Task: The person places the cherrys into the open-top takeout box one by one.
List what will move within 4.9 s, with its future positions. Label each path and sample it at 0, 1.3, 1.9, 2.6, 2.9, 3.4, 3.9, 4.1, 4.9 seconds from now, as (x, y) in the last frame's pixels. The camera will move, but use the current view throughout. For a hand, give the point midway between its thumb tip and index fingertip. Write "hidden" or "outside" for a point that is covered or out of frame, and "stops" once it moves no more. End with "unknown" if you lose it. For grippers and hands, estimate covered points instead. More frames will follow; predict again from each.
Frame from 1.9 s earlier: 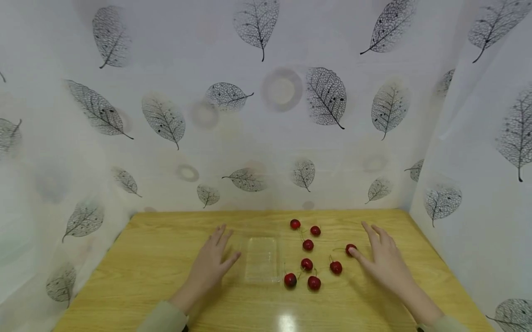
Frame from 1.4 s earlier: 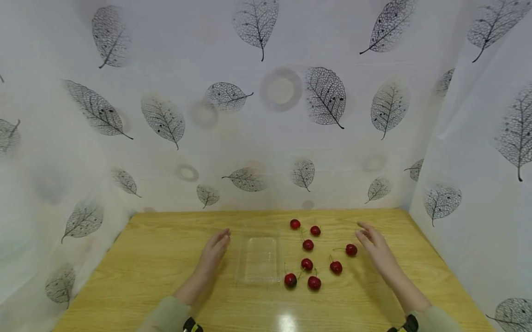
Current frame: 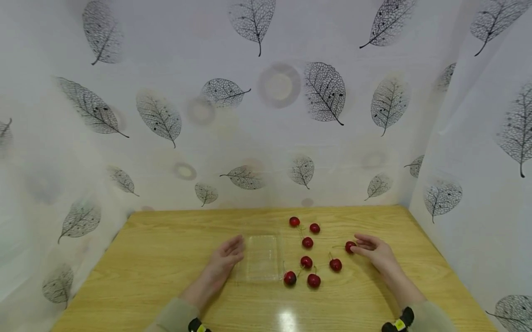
red cherry: (350, 247) (351, 245) (345, 236) (315, 236) (299, 236) (277, 239) (268, 247) (266, 250) (261, 261)
right hand: (354, 241) (352, 242) (346, 234) (315, 235) (299, 236) (277, 237) (267, 246) (265, 250) (261, 261)

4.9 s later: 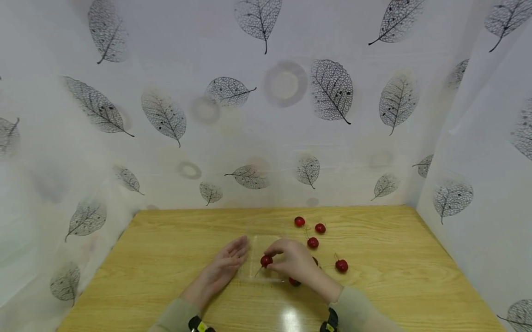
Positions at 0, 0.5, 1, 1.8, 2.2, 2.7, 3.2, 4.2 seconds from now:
right hand: (266, 261) (265, 258) (274, 246) (311, 238) (326, 242) (339, 250) (339, 258) (337, 263)

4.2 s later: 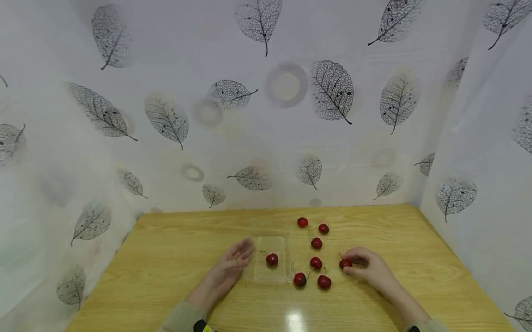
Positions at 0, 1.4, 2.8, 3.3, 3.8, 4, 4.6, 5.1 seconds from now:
red cherry: (346, 265) (319, 243) (280, 263) (279, 267) (279, 268) (277, 270) (266, 274) (266, 274)
right hand: (341, 263) (319, 243) (276, 261) (273, 268) (274, 270) (273, 270) (274, 260) (293, 236)

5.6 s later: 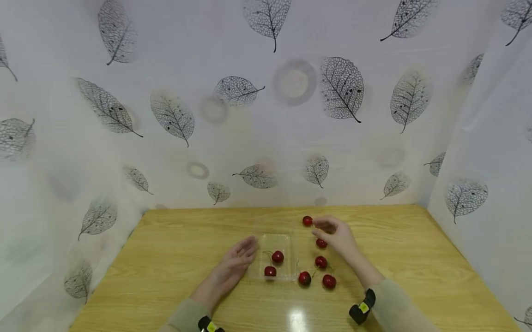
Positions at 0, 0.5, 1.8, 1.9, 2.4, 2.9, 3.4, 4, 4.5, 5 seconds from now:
red cherry: (329, 228) (329, 228) (328, 227) (329, 227) (329, 227) (328, 227) (324, 224) (304, 225) (287, 237) (280, 252)
right hand: (313, 227) (324, 223) (329, 226) (329, 227) (329, 228) (329, 227) (324, 223) (305, 225) (288, 237) (279, 253)

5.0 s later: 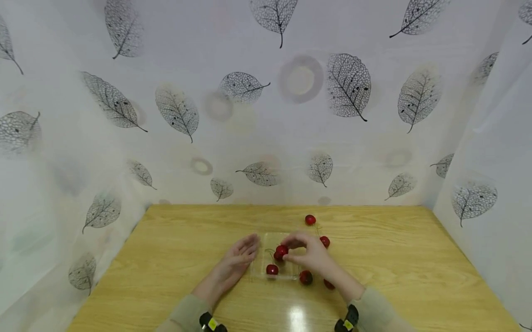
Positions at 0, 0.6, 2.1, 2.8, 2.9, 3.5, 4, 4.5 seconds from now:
red cherry: (282, 251) (281, 260) (288, 264) stops
right hand: (281, 251) (280, 261) (304, 222) (311, 214) (311, 215) stops

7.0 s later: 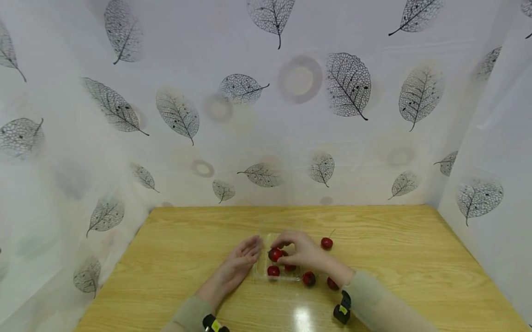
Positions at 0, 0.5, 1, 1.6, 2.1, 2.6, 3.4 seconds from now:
right hand: (273, 255) (273, 256) (278, 244) (297, 234) (317, 234) (325, 238) (326, 241)

